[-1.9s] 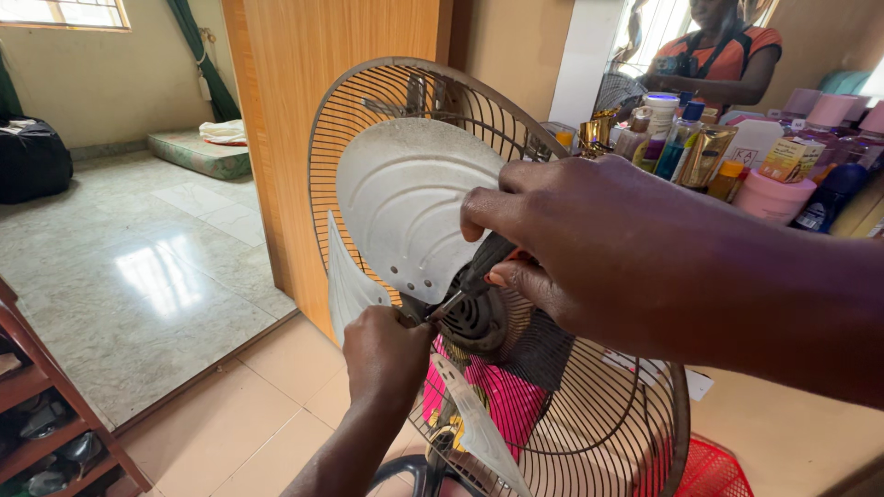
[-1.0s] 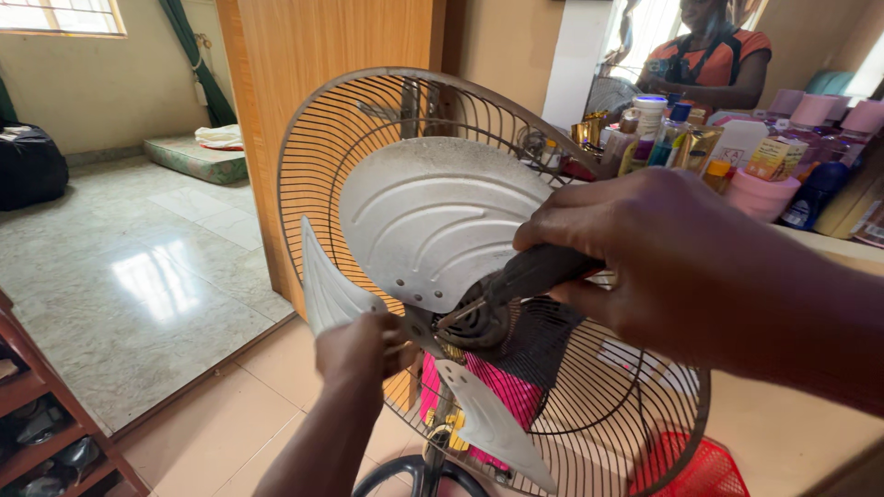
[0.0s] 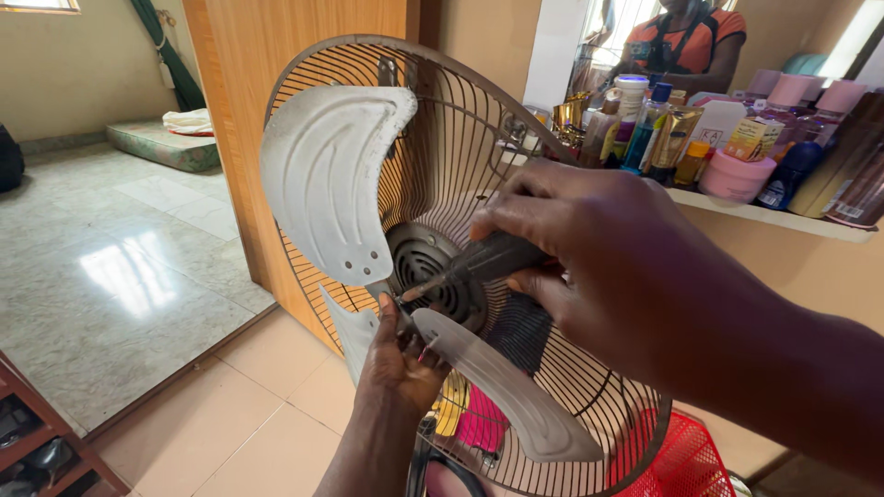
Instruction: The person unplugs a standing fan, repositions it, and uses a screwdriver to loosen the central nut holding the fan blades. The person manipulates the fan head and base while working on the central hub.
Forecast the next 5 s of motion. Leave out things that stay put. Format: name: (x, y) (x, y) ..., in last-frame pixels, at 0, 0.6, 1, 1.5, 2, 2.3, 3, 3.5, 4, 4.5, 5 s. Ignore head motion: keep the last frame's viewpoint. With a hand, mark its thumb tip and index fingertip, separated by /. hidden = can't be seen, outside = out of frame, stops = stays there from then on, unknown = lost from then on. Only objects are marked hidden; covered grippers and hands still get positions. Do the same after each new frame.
black and red screwdriver: (472, 262) (459, 242) (429, 219) (410, 218) (393, 220) (395, 222) (408, 227) (394, 213) (396, 215) (398, 221) (404, 217)
left hand: (379, 299)/(416, 308) (393, 295)/(399, 301) (401, 296)/(406, 304) (400, 297)/(407, 304) (406, 297)/(408, 312) (394, 297)/(405, 311) (405, 305)/(404, 317) (397, 318)/(402, 323) stops
right hand: (518, 294)/(484, 240) (514, 255)/(459, 214) (477, 223)/(429, 192) (463, 214)/(404, 183) (383, 212)/(404, 187) (389, 208)/(405, 183) (379, 164)/(440, 167) (389, 193)/(384, 154) (366, 167)/(393, 160) (392, 198)/(405, 172) (433, 208)/(404, 184)

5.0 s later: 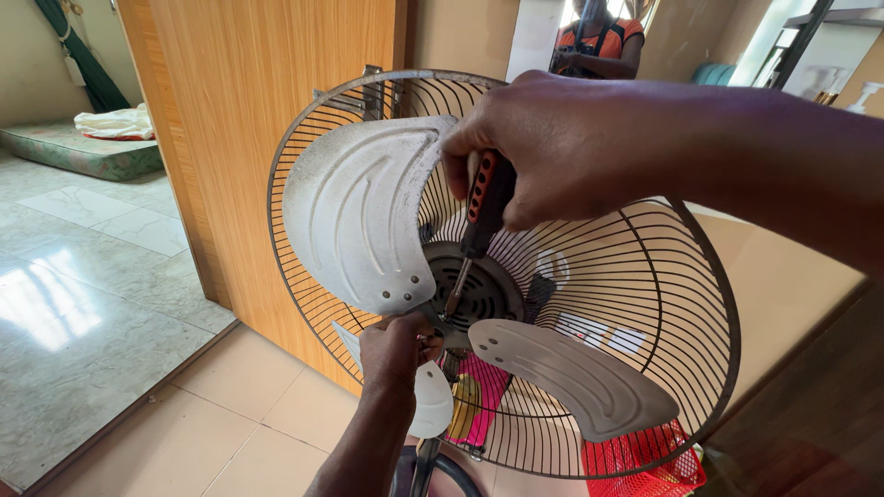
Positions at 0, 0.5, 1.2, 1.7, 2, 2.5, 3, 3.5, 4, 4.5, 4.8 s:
black and red screwdriver: (479, 231) (479, 234) (477, 228) (468, 227) (470, 224) (478, 231) (474, 227) stops
left hand: (424, 324)/(430, 326) (425, 323)/(429, 326) (436, 307)/(434, 314) (435, 305)/(433, 312) (435, 307)/(432, 317) (435, 305)/(434, 316) (435, 306)/(433, 319) (436, 309)/(433, 324) (430, 313)/(433, 318) (442, 323)/(434, 328) (439, 323)/(432, 332)
right hand: (512, 221)/(475, 199) (462, 221)/(495, 198) (504, 220)/(479, 183) (457, 213)/(474, 171) (482, 222)/(475, 167) (471, 217)/(487, 182) (464, 207)/(477, 177) (491, 217)/(481, 172) (438, 199)/(473, 164) (458, 202)/(472, 153) (461, 201)/(484, 163)

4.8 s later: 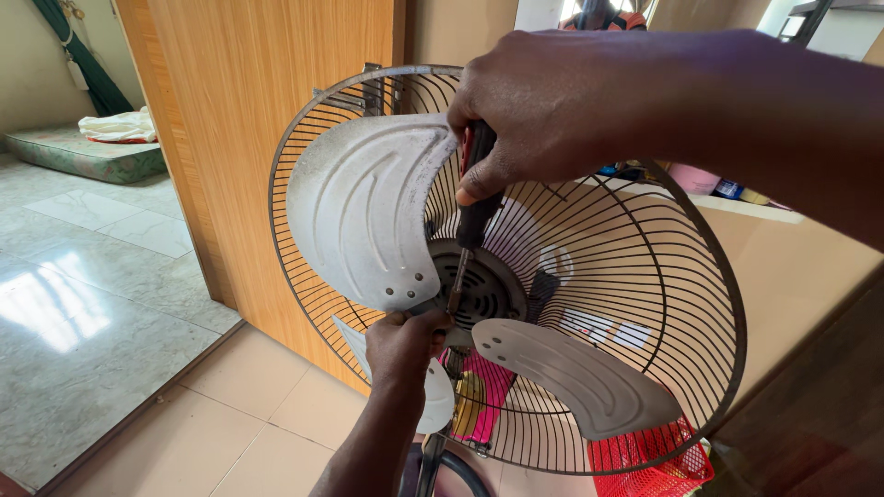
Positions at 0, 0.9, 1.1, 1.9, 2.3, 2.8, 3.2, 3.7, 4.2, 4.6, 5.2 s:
right hand: (465, 198)/(488, 160) (449, 193)/(449, 162) (447, 195)/(450, 156) (461, 197)/(479, 151) (446, 185)/(462, 163) (497, 190)/(465, 168) (452, 181)/(467, 167) (477, 199)/(479, 158) (439, 176)/(483, 167) (486, 217)/(494, 169) (458, 178)/(485, 166)

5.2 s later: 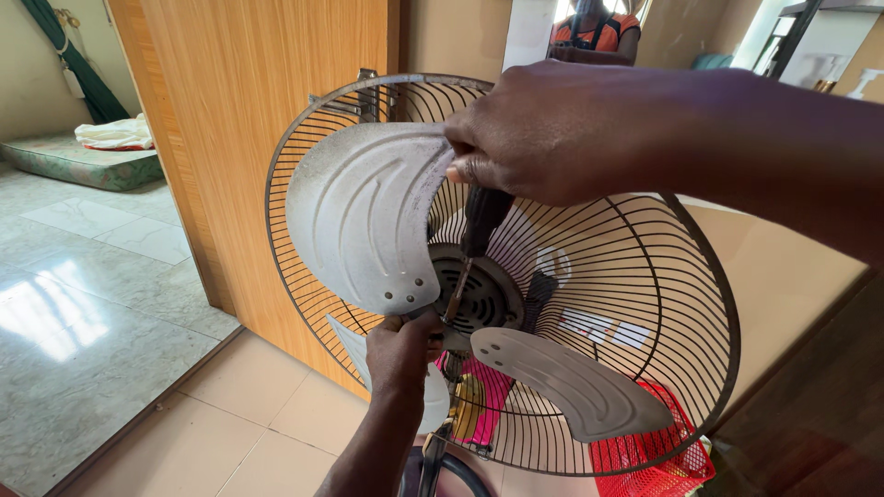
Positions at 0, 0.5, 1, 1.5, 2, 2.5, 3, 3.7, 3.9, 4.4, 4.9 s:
left hand: (434, 321)/(435, 324) (433, 323)/(435, 327) (433, 320)/(435, 325) (452, 326)/(432, 317) stops
right hand: (450, 185)/(477, 173) (488, 216)/(478, 159) (449, 193)/(496, 166) (451, 171)/(520, 169) (462, 175)/(534, 183) (480, 190)/(502, 189) (491, 208)/(489, 197) (462, 202)/(467, 199) (454, 191)/(457, 199) (479, 213)/(454, 189) (452, 176)/(505, 191)

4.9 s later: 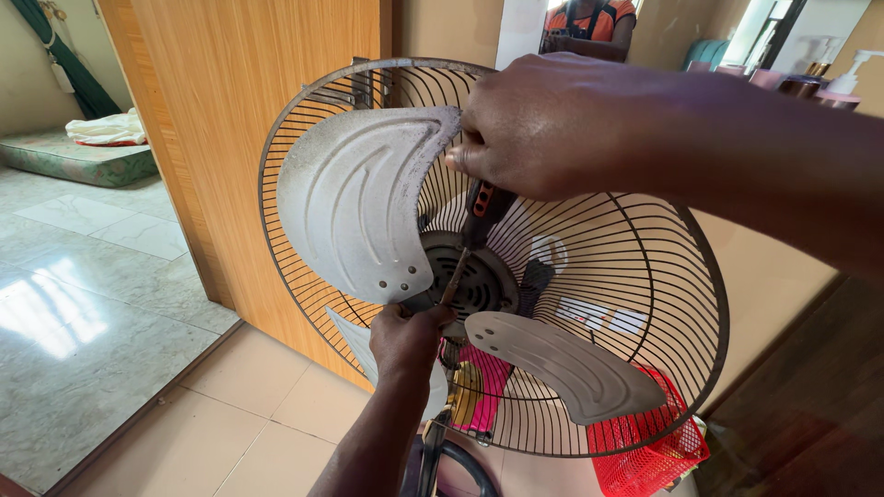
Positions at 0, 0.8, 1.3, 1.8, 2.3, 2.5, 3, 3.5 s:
black and red screwdriver: (477, 225) (459, 219) (461, 220) (469, 218) (462, 217) (462, 217) (467, 218) (483, 228)
right hand: (444, 158)/(498, 173) (478, 203)/(440, 163) (417, 186)/(469, 168) (459, 181)/(457, 163) (459, 194)/(439, 158) (426, 177)/(448, 168) (483, 182)/(448, 170) (463, 163)/(501, 178)

